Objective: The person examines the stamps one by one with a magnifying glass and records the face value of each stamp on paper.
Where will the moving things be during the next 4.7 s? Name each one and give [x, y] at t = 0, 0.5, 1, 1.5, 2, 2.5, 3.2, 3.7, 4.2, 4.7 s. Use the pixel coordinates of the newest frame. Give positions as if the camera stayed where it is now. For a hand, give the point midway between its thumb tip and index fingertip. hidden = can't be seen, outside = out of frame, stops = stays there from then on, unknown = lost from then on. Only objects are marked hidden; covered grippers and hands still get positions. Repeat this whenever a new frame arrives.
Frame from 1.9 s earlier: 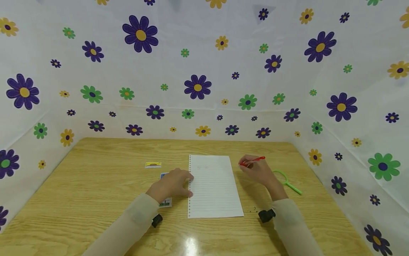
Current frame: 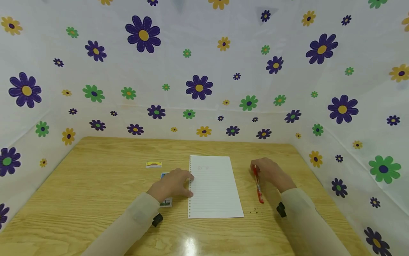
left hand: [195, 185] [195, 185] [195, 185] [195, 185] [195, 185] [195, 185] [195, 184] [187, 179] [184, 181] [191, 188]
right hand: [254, 170] [254, 171] [254, 172] [254, 171] [254, 170] [257, 170] [264, 173] [271, 175] [278, 177] [285, 180]

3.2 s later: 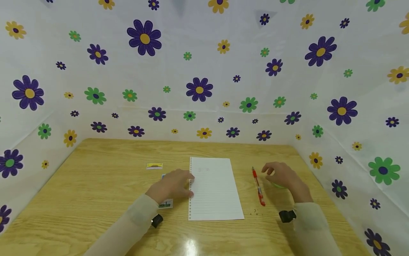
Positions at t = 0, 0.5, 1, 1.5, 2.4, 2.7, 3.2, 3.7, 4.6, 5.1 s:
green magnifying glass: [281, 185] [281, 185] [281, 185] [286, 186] [286, 186] [286, 185] [286, 186] [286, 186] [266, 175] [247, 175]
left hand: [195, 185] [188, 181] [184, 182] [192, 189] [193, 190] [193, 190] [193, 191] [192, 186] [171, 183] [168, 185]
right hand: [264, 174] [271, 176] [278, 178] [285, 181] [286, 184] [286, 184] [287, 185] [287, 185] [267, 175] [249, 173]

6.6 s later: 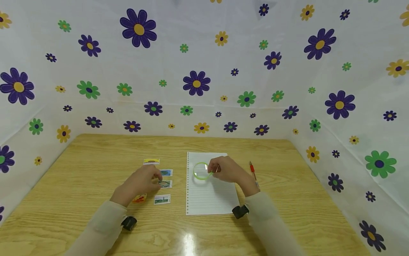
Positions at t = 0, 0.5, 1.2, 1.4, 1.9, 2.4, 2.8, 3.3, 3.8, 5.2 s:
green magnifying glass: [209, 174] [199, 176] [186, 180] [184, 181] [182, 183] [180, 184] [179, 185] [177, 186] [177, 186] [206, 176]
right hand: [212, 173] [203, 175] [191, 178] [189, 179] [186, 181] [185, 183] [184, 184] [183, 185] [183, 185] [210, 175]

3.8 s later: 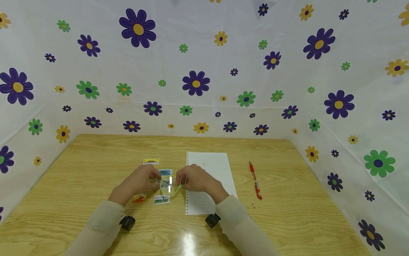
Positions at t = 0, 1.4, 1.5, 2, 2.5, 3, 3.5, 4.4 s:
green magnifying glass: [177, 186] [206, 176] [210, 175] [226, 172] [237, 172] [251, 172] [262, 172] [275, 172]
right hand: [182, 185] [210, 175] [213, 174] [228, 172] [239, 171] [253, 172] [263, 173] [275, 173]

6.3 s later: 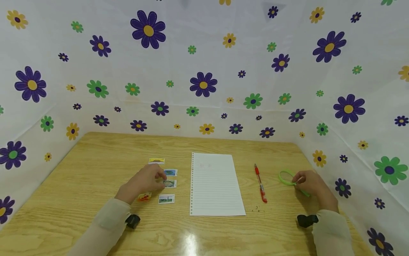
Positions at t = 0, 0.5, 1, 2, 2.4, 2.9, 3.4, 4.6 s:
left hand: [168, 183] [169, 183] [171, 174] [197, 183] stops
right hand: [294, 183] [294, 182] [280, 173] [259, 174] stops

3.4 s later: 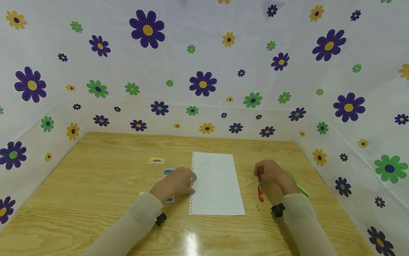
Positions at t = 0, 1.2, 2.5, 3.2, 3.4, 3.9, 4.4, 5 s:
red pen: [259, 183] [261, 185] [237, 152] [238, 154] [237, 154] stops
right hand: [258, 174] [260, 174] [228, 155] [223, 159] stops

